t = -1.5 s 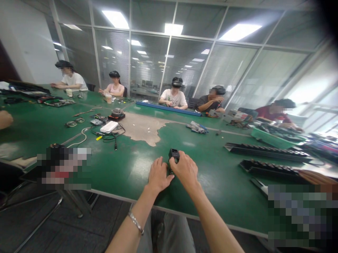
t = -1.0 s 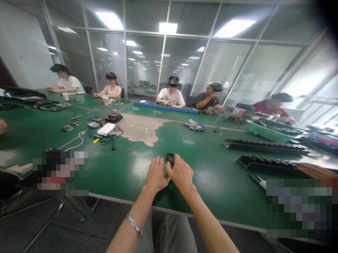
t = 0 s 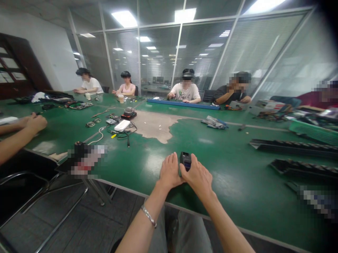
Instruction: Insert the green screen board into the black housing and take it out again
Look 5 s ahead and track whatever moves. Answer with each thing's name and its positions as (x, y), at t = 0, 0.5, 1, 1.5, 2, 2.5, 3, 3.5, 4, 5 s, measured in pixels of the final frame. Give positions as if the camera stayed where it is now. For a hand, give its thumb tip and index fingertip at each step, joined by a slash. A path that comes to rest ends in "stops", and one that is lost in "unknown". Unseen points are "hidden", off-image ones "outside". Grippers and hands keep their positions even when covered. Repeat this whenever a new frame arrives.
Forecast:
black plastic housing: (185, 162) (188, 161) (187, 161) (187, 162) (188, 159) (201, 161) (202, 163) (200, 161) (187, 154) (185, 160)
left hand: (186, 176)/(177, 154) (186, 175)/(178, 156) (184, 173)/(178, 155) (185, 173)/(178, 155) (188, 174)/(176, 152) (187, 173)/(176, 151) (185, 171)/(175, 150) (184, 170)/(176, 150) (181, 171)/(176, 155) (178, 169)/(174, 154)
right hand: (184, 164)/(193, 155) (183, 163)/(196, 154) (185, 164)/(195, 156) (187, 166)/(198, 157) (190, 162)/(202, 153) (204, 165)/(215, 159) (198, 167)/(214, 159) (199, 164)/(207, 156) (186, 156)/(193, 150) (181, 165)/(193, 155)

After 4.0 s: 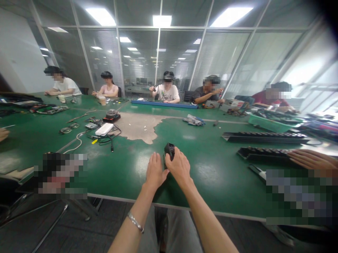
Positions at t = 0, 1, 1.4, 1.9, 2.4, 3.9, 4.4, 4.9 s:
black plastic housing: (170, 153) (168, 158) (170, 158) (170, 158) (171, 156) (184, 160) (184, 162) (183, 157)
left hand: (166, 169)/(160, 154) (162, 168)/(159, 153) (163, 167)/(157, 151) (164, 167)/(161, 157) (166, 169)/(163, 159) (170, 170)/(166, 163) stops
right hand: (169, 154)/(175, 148) (165, 164)/(176, 152) (167, 164)/(174, 155) (167, 163)/(173, 160) (170, 158)/(173, 158) (178, 164)/(191, 156) (182, 167)/(191, 158) (186, 157)/(191, 153)

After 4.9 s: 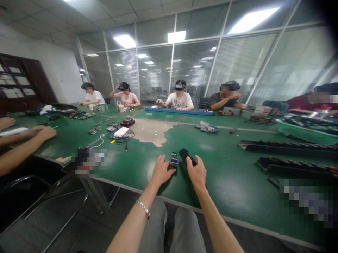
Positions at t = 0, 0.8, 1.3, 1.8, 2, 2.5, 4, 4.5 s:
black plastic housing: (187, 158) (173, 155) (173, 159) (173, 157) (174, 157) (176, 157) (190, 164) (183, 155)
left hand: (175, 170)/(172, 164) (171, 169)/(170, 161) (169, 168)/(166, 155) (169, 165)/(165, 154) (172, 168)/(166, 155) (177, 170)/(170, 157) (177, 171)/(172, 165) (175, 172)/(172, 165)
right hand: (189, 158)/(195, 155) (170, 157)/(181, 149) (169, 163)/(181, 157) (171, 161)/(181, 153) (173, 158)/(183, 150) (177, 155)/(188, 148) (188, 168)/(196, 162) (184, 157)/(192, 152)

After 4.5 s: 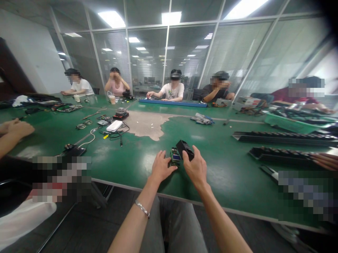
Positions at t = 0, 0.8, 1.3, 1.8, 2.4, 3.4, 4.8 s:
black plastic housing: (185, 150) (175, 155) (175, 155) (175, 154) (174, 153) (188, 156) (176, 147)
left hand: (177, 168)/(172, 160) (171, 163)/(166, 150) (169, 164)/(167, 152) (168, 162)/(165, 148) (172, 161)/(163, 147) (175, 164)/(171, 158) (173, 166)/(169, 161)
right hand: (186, 152)/(194, 146) (173, 158)/(184, 148) (172, 160)/(183, 151) (170, 159)/(183, 153) (173, 155)/(182, 148) (185, 161)/(197, 154) (174, 149)/(182, 142)

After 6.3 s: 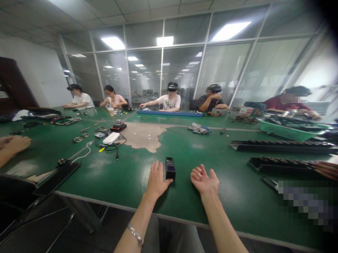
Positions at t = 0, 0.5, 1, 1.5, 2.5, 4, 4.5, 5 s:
black plastic housing: (170, 169) (170, 169) (167, 165) (178, 157) (181, 167) (169, 161) (169, 166) (171, 169)
left hand: (171, 180)/(162, 164) (170, 180)/(162, 165) (166, 178)/(165, 166) (171, 182)/(165, 173) (169, 177)/(167, 173) (158, 173)/(161, 167) (158, 175)/(158, 163) (162, 178)/(161, 163)
right hand: (213, 168)/(204, 170) (172, 167)/(178, 164) (165, 167)/(171, 164) (178, 159)/(184, 153) (179, 174)/(187, 165) (168, 165)/(174, 158) (166, 170)/(175, 159) (169, 175)/(178, 164)

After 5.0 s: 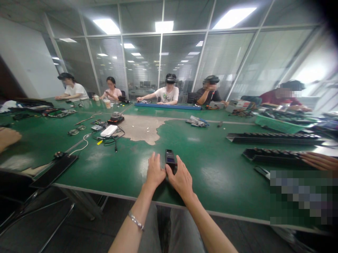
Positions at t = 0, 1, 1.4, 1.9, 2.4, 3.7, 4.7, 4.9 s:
black plastic housing: (171, 160) (168, 157) (180, 149) (186, 159) (186, 159) (173, 153) (169, 157) (169, 158)
left hand: (162, 169)/(160, 155) (167, 170)/(165, 161) (169, 171)/(166, 165) (169, 170)/(166, 164) (170, 169)/(166, 164) (168, 169)/(166, 164) (165, 166)/(161, 155) (164, 166)/(160, 155)
right hand: (169, 166)/(178, 156) (167, 158)/(174, 148) (181, 151)/(188, 143) (185, 161)/(192, 153) (184, 163)/(195, 155) (172, 154)/(177, 153) (166, 159)/(174, 159) (165, 162)/(175, 161)

